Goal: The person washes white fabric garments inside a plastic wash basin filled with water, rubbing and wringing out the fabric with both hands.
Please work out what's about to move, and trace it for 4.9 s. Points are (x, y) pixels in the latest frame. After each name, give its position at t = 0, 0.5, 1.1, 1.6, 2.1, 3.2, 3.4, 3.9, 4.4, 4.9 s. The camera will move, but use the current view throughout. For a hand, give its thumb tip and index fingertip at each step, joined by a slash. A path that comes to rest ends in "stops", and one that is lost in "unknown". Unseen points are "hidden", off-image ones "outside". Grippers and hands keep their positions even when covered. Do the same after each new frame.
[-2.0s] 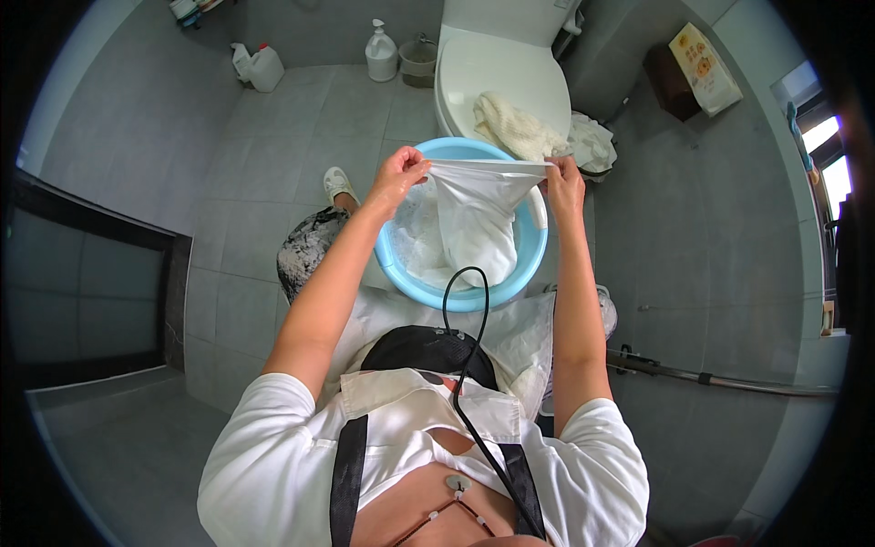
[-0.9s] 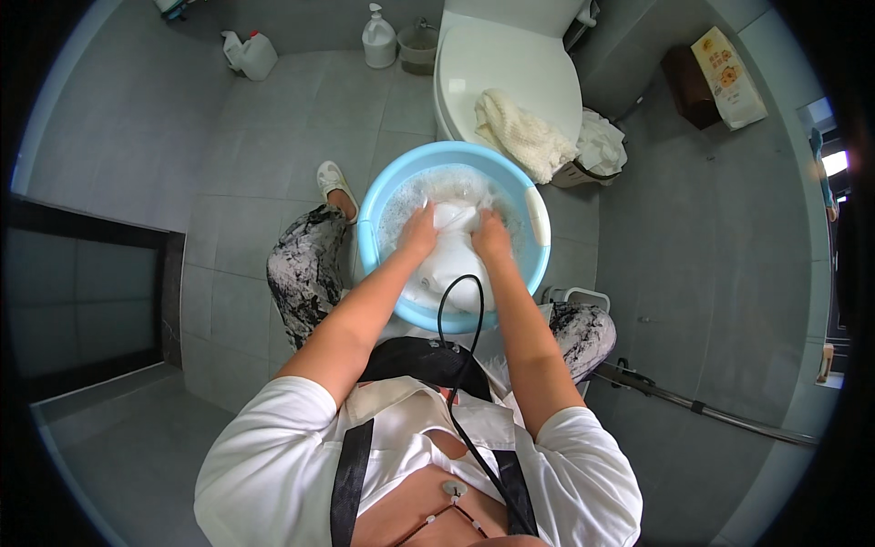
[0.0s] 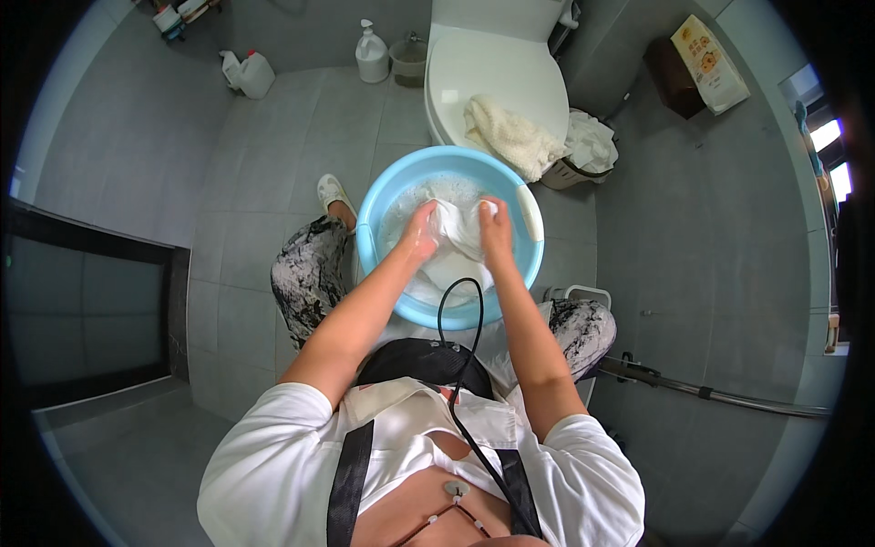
white fabric garment: (458, 242) (464, 260) (461, 248) (446, 264) (449, 236) (447, 251) (449, 262) (453, 239) stops
left hand: (432, 198)/(442, 198) (452, 203)/(465, 210) (457, 209)/(471, 220) (428, 237)/(425, 240) (444, 192)/(458, 202) (431, 236)/(433, 209) (436, 242)/(440, 228) (428, 202)/(434, 198) (454, 199)/(473, 209) (433, 200)/(440, 208)
right hand: (481, 205)/(484, 200) (438, 226)/(447, 202) (476, 204)/(481, 203) (463, 239)/(469, 235) (441, 229)/(446, 221) (470, 241)/(468, 213) (470, 251)/(469, 227) (483, 216)/(485, 208) (458, 214)/(466, 214) (477, 206)/(481, 207)

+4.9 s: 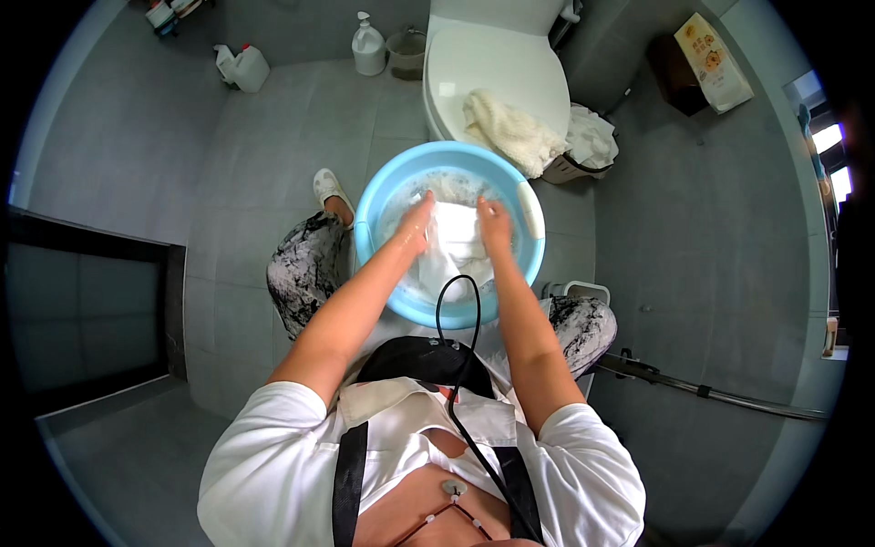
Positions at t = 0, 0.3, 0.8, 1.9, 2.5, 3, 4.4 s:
white fabric garment: (455, 242) (442, 253) (448, 261) (450, 254) (447, 247) (446, 261) (451, 240)
left hand: (433, 196)/(440, 203) (436, 219)/(429, 201) (430, 220)/(423, 210) (428, 216)/(426, 210) (429, 181)/(439, 185) (446, 185)/(464, 193) (431, 178)/(448, 185)
right hand: (478, 202)/(482, 203) (462, 234)/(467, 216) (438, 218)/(444, 207) (474, 224)/(479, 214) (441, 211)/(446, 196) (447, 195)/(455, 198) (467, 202)/(469, 189)

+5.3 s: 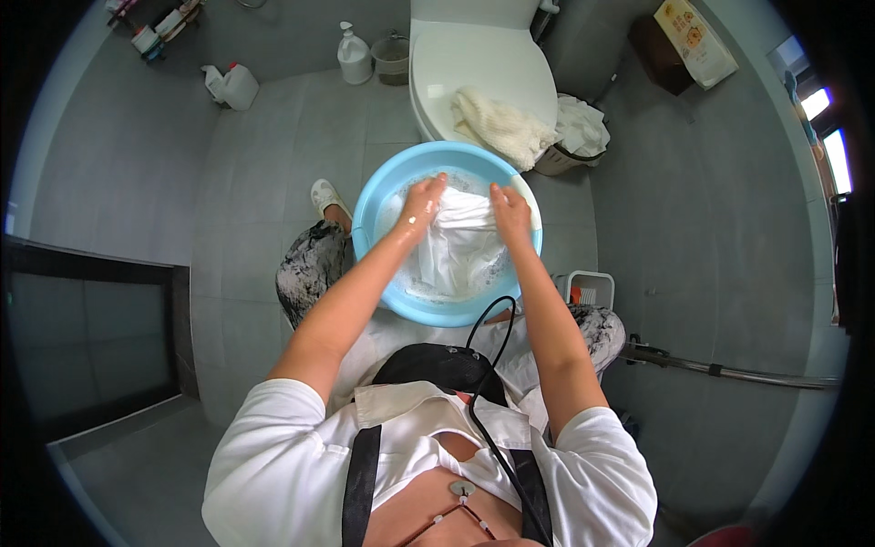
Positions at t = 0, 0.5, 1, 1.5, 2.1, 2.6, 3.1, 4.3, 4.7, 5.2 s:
left hand: (444, 181)/(449, 193) (403, 143)/(404, 165) (422, 231)/(432, 220) (425, 231)/(419, 216) (411, 198)/(412, 192) (410, 190)/(421, 191) (419, 204)/(420, 181) (420, 192)/(426, 195) (435, 173)/(455, 182) (461, 179)/(473, 191)
right hand: (495, 186)/(495, 196) (521, 198)/(512, 164) (503, 240)/(483, 233) (468, 234)/(479, 223) (518, 196)/(517, 193) (520, 189)/(512, 185) (494, 207)/(492, 192) (471, 212)/(471, 211) (438, 213)/(444, 206) (467, 184)/(475, 179)

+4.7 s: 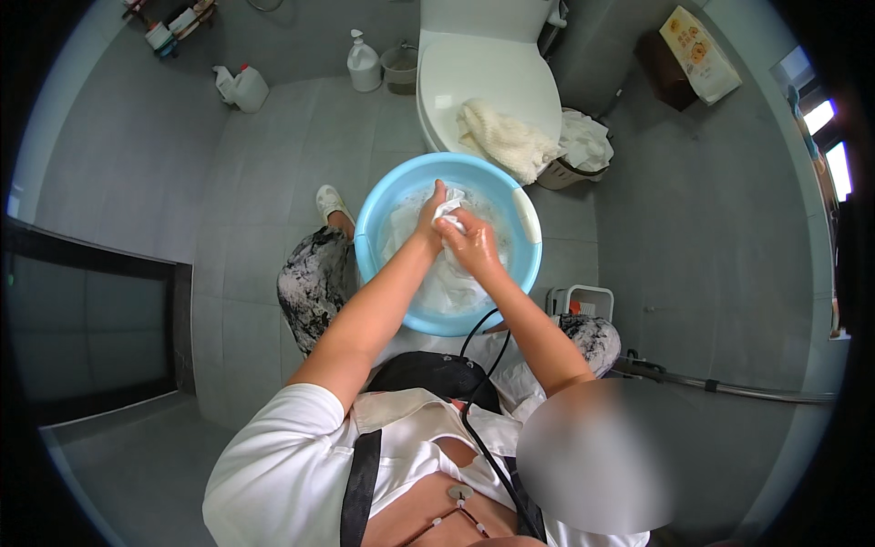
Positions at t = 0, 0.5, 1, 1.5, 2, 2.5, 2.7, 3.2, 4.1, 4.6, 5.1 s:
white fabric garment: (448, 249) (464, 256) (461, 244) (457, 263) (452, 248) (458, 242) (451, 238) (464, 251) (454, 271) (455, 245) (460, 254)
left hand: (440, 184)/(460, 193) (465, 191)/(478, 203) (424, 183)/(421, 183) (434, 255)/(444, 232) (421, 223)/(423, 216) (432, 192)/(449, 191) (443, 192)/(463, 196) (459, 215)/(473, 224) (434, 244)/(442, 231) (427, 190)/(444, 199) (452, 203)/(465, 211)
right hand: (442, 224)/(448, 217) (472, 196)/(480, 192) (512, 189)/(512, 191) (474, 260)/(475, 235) (491, 231)/(487, 215) (469, 206)/(480, 196) (447, 211)/(461, 206) (470, 198)/(480, 201) (476, 245)/(478, 241) (500, 198)/(488, 205) (469, 203)/(479, 205)

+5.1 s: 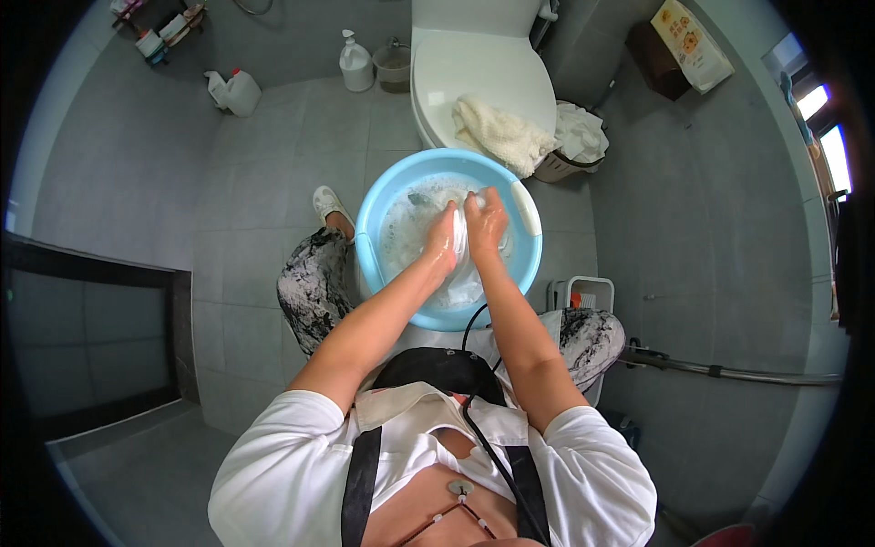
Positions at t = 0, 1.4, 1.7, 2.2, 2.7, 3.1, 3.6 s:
left hand: (449, 199)/(462, 206) (429, 232)/(427, 221) (425, 197)/(435, 197) (446, 198)/(462, 201) (434, 200)/(449, 209) (430, 247)/(432, 222) (420, 237)/(427, 226)
right hand: (466, 198)/(476, 200) (484, 233)/(485, 225) (493, 204)/(485, 205) (465, 198)/(474, 202) (481, 198)/(492, 203) (467, 250)/(468, 224) (481, 239)/(476, 228)

